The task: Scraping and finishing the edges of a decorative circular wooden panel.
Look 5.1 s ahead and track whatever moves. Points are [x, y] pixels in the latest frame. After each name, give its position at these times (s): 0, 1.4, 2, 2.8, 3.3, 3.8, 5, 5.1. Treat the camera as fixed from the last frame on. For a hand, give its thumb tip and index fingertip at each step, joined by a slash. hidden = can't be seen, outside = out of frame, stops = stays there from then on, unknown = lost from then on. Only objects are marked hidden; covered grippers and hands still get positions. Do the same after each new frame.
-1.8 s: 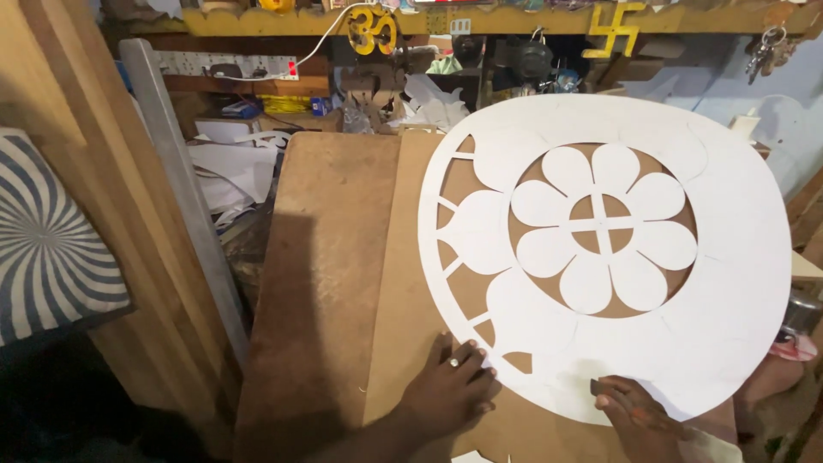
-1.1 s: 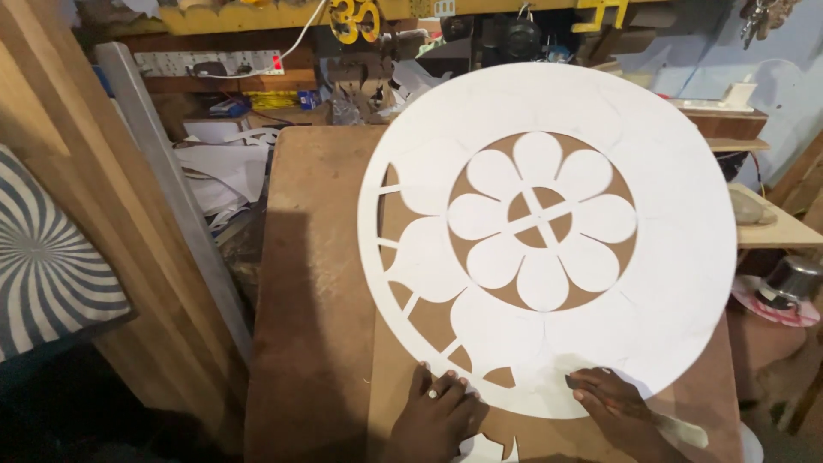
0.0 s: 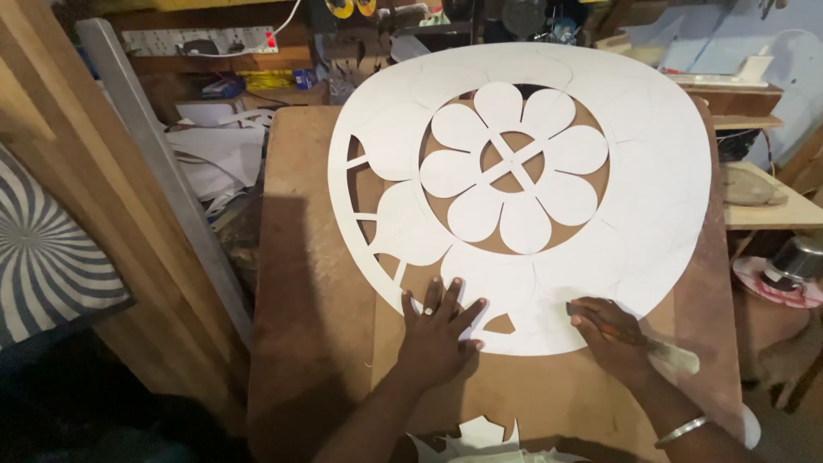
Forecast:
white circular floral cutout panel: [512, 162] [511, 159] [512, 158] [520, 170] [528, 208] [536, 220] [596, 253] [596, 253]
flat metal cutting blade with orange mark: [637, 338] [610, 400] [609, 400] [627, 421] [620, 415] [623, 418] [580, 320] [574, 315]
left hand: [481, 345]/[482, 301] [485, 344]/[479, 299] [484, 343]/[480, 298] [486, 352]/[488, 306] [501, 349]/[499, 307] [498, 355]/[501, 309] [506, 331]/[504, 275] [505, 332]/[503, 275]
right hand: [573, 320]/[575, 306] [563, 367]/[562, 355] [563, 366]/[562, 352] [574, 381]/[570, 367] [567, 375]/[568, 364] [570, 377]/[571, 366] [532, 322]/[528, 322] [528, 319]/[525, 321]

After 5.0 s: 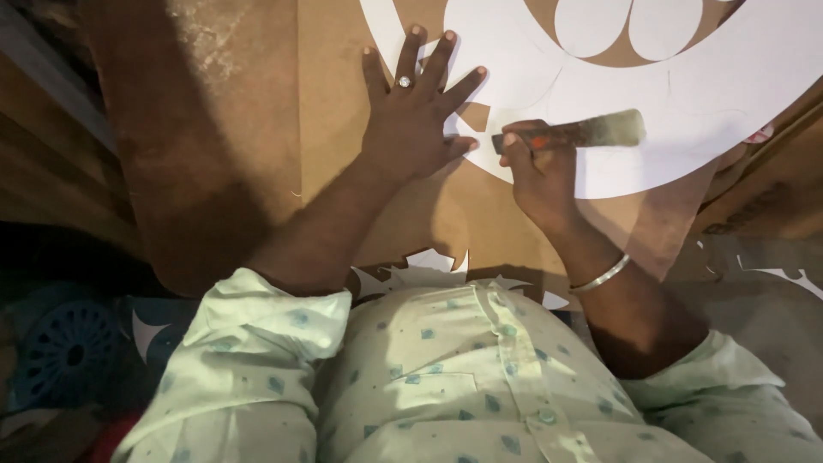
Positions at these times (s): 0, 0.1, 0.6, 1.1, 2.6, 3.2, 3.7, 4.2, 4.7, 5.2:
white circular floral cutout panel: [617, 39] [618, 38] [624, 28] [625, 22] outside [684, 46] [681, 48] [677, 50] stops
flat metal cutting blade with orange mark: [570, 134] [564, 127] [557, 120] [553, 109] [551, 171] [540, 108] [534, 95] [535, 101] [521, 102] [545, 120]
left hand: [471, 150]/[483, 70] [471, 151]/[482, 70] [468, 152]/[481, 73] [468, 152]/[480, 72] [464, 152]/[444, 58] [458, 150]/[457, 48] [457, 150]/[457, 50] [456, 150]/[456, 51] [456, 150]/[456, 51] [453, 151]/[456, 59]
right hand: [510, 136]/[503, 137] [506, 132]/[499, 135] [501, 127]/[496, 131] [499, 123]/[494, 129] [504, 164]/[494, 160] [486, 117]/[482, 121] [482, 112]/[482, 123] [481, 113]/[480, 124] [476, 119]/[476, 124] [483, 127]/[482, 131]

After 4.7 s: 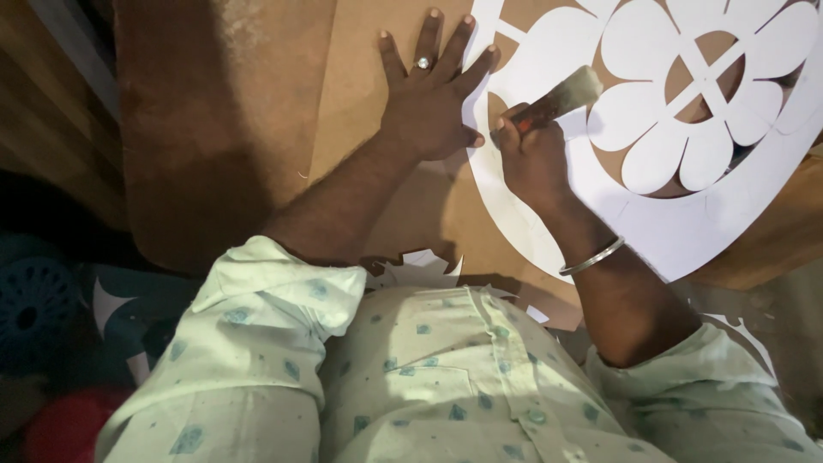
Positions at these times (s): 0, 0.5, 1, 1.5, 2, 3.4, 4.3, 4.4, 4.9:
white circular floral cutout panel: [703, 78] [700, 79] [694, 75] [692, 70] [701, 54] [709, 71] [695, 9] outside outside
flat metal cutting blade with orange mark: [548, 108] [569, 128] [553, 138] [573, 150] [575, 147] [563, 198] [589, 182] [594, 180] [616, 139]
left hand: [478, 147]/[492, 50] [475, 148]/[491, 58] [472, 149]/[486, 109] [465, 179]/[472, 156] [466, 180]/[472, 151] [477, 182]/[481, 122] [470, 196]/[470, 145] [472, 199]/[471, 148] [489, 211]/[491, 170]
right hand: [502, 118]/[501, 124] [508, 127]/[505, 132] [502, 137]/[500, 137] [519, 142]/[515, 139] [522, 141]/[517, 140] [525, 171]/[525, 158] [559, 149]/[557, 141] [565, 142]/[567, 130] [589, 103]/[594, 93]

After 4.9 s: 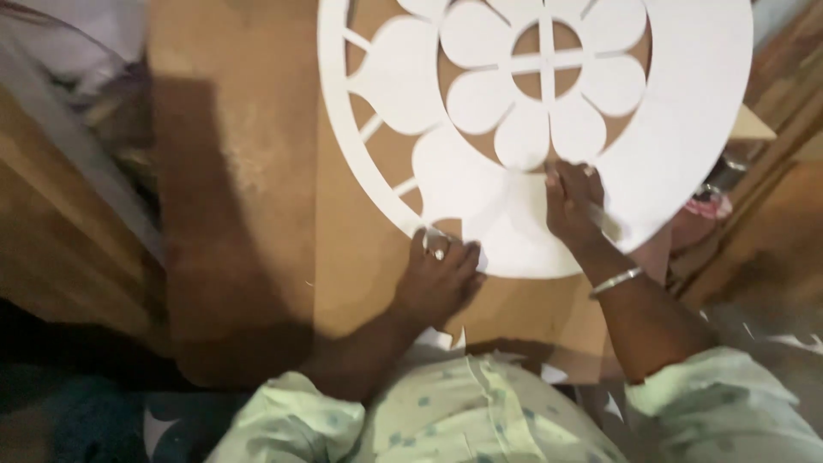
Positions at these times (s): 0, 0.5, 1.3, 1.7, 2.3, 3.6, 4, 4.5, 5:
white circular floral cutout panel: [547, 62] [546, 111] [553, 149] [553, 151] [548, 151] [546, 146] stops
flat metal cutting blade with orange mark: [583, 203] [591, 200] [604, 237] [603, 236] [596, 218] [576, 239] [605, 236] [602, 239] [594, 230]
left hand: [482, 280]/[477, 245] [504, 288]/[522, 246] [512, 281]/[520, 219] [512, 281]/[519, 218] [507, 282]/[516, 219] stops
right hand: [551, 177]/[554, 168] [554, 177]/[556, 166] [555, 231]/[550, 234] [555, 230]/[549, 232] [546, 224]/[543, 227] [534, 249]/[529, 249] [555, 234]/[552, 235] [553, 234]/[549, 235] [546, 236]/[542, 240]

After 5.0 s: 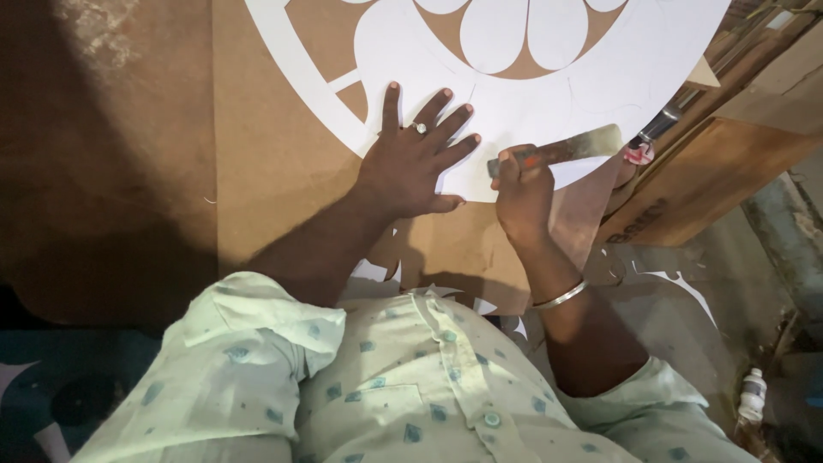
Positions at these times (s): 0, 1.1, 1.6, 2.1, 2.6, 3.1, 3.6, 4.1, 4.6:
white circular floral cutout panel: [522, 36] outside outside outside outside outside [552, 5] stops
flat metal cutting blade with orange mark: [556, 152] [550, 181] [548, 196] [544, 194] [559, 202] [572, 177] [569, 91] stops
left hand: [457, 206]/[474, 137] [456, 209]/[479, 142] [466, 209]/[487, 159] [466, 205]/[483, 156] [449, 170]/[451, 109] [443, 154]/[455, 109] stops
right hand: [506, 155]/[500, 160] [501, 180]/[500, 180] [502, 186]/[498, 181] [498, 185]/[494, 180] [508, 192]/[505, 187] [514, 173]/[511, 173] [516, 92]/[505, 104] stops

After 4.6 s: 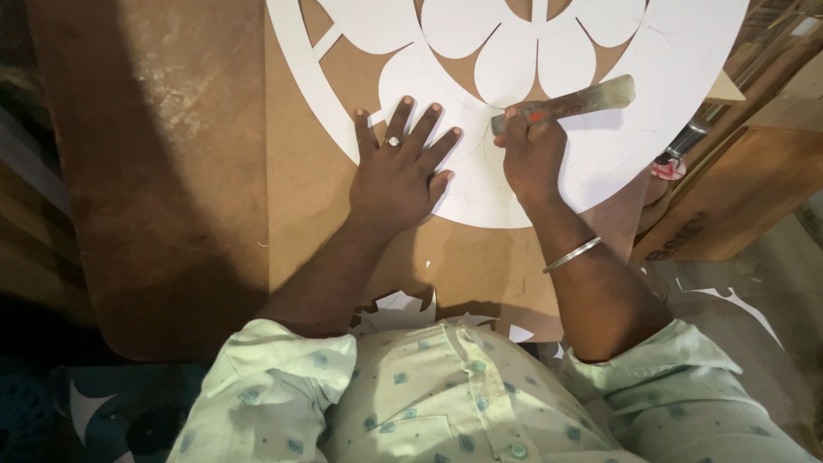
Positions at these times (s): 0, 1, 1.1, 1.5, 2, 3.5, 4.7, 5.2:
flat metal cutting blade with orange mark: [563, 107] [560, 97] [560, 98] [558, 100] [554, 102] [543, 112] [535, 122] [532, 126]
right hand: [513, 112]/[505, 119] [510, 110]/[504, 117] [509, 112]/[503, 118] [510, 114]/[502, 119] [509, 122]/[498, 129] [496, 135]/[496, 142] [498, 154]/[500, 156] [500, 162]/[501, 159]

